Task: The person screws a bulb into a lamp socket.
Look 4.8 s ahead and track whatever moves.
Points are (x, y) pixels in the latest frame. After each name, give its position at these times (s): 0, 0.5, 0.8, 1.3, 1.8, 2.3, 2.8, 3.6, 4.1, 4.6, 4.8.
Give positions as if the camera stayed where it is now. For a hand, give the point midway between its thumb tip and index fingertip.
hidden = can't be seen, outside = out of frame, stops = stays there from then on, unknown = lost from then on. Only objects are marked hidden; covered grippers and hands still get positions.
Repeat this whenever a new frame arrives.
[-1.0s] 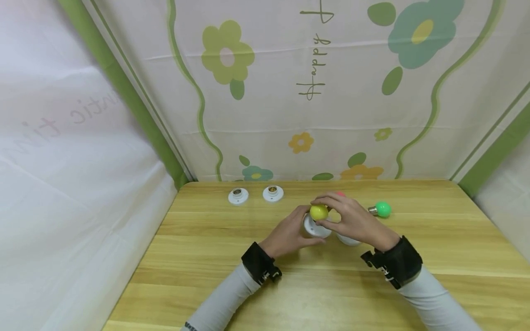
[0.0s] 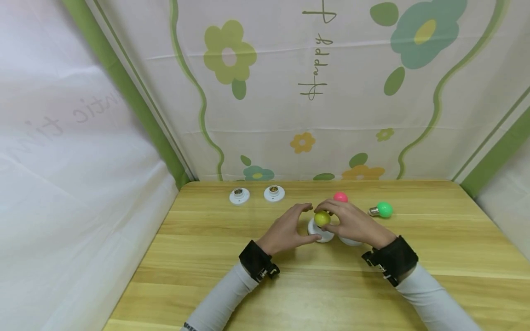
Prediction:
left hand: (318, 222) (317, 222) (316, 220) (298, 203) (285, 194) (281, 189) (280, 187) (277, 190) stops
right hand: (320, 223) (321, 223) (322, 222) (323, 215) (335, 209) (353, 204) (365, 204) (378, 208) (381, 211) (380, 207) (379, 205)

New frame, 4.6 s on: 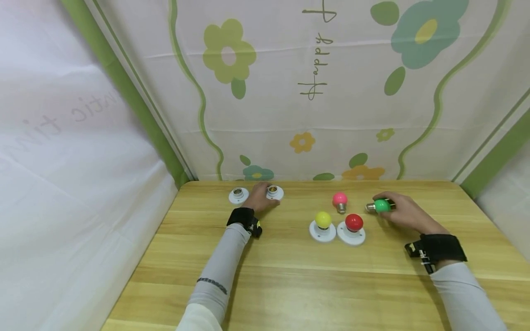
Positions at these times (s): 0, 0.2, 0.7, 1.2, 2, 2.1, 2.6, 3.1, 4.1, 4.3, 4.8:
green light bulb: (381, 206) (379, 204) (373, 200) (366, 198) (355, 197) (353, 197) (345, 197) (336, 198) (311, 204) (305, 208) (302, 212)
white lamp socket: (275, 192) (274, 192) (273, 194) (274, 196) (282, 201) (283, 203) (284, 209) (290, 215) (299, 224) stops
left hand: (276, 194) (275, 194) (274, 195) (276, 196) (285, 204) (287, 205) (290, 211) (297, 219) (309, 226) stops
right hand: (380, 208) (379, 206) (371, 202) (362, 199) (354, 200) (352, 200) (345, 201) (336, 201) (315, 208) (309, 211) (305, 216)

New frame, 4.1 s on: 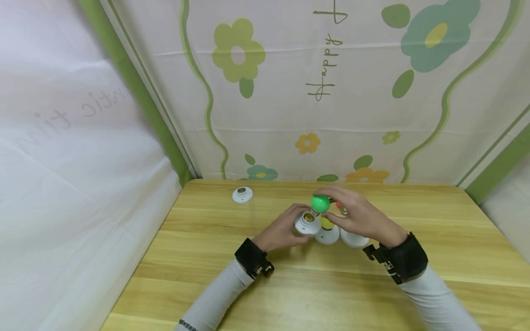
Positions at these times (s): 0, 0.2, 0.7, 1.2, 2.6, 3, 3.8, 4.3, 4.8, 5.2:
green light bulb: (320, 203) (315, 207) (311, 211) (311, 212) (313, 212) stops
right hand: (321, 208) (315, 211) (311, 216) (310, 216) (309, 216) (311, 216) (311, 219) (311, 216) (313, 218) (313, 220)

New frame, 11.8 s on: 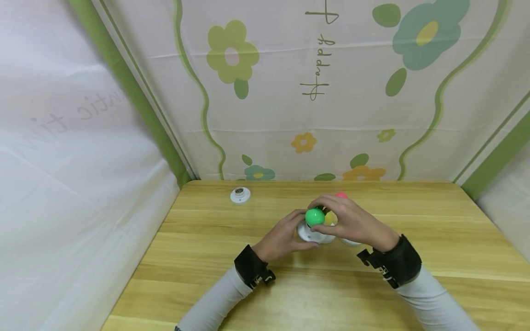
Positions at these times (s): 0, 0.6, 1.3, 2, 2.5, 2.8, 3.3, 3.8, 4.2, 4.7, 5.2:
green light bulb: (315, 218) (315, 219) (313, 219) (311, 215) (310, 214) (308, 215) (306, 214) (296, 210) (293, 212) (293, 215) (293, 218)
white lamp socket: (310, 234) (310, 234) (309, 233) (307, 229) (304, 227) (303, 229) (301, 229) (297, 225) (294, 225) (295, 228) (296, 231)
left hand: (318, 233) (318, 232) (318, 231) (317, 229) (312, 222) (310, 219) (309, 218) (299, 213) (298, 214) (297, 218) (297, 221)
right hand: (312, 223) (311, 224) (311, 224) (307, 220) (309, 219) (308, 220) (309, 219) (320, 209) (325, 204) (328, 206) (330, 206)

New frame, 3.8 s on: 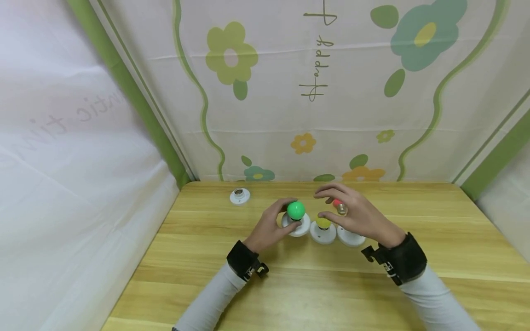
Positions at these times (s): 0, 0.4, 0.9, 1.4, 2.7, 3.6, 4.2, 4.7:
left hand: (298, 214) (297, 215) (297, 219) (296, 222) (287, 209) (249, 193) (243, 194) (241, 196)
right hand: (319, 209) (324, 205) (327, 206) (329, 207) (339, 198) (343, 197) stops

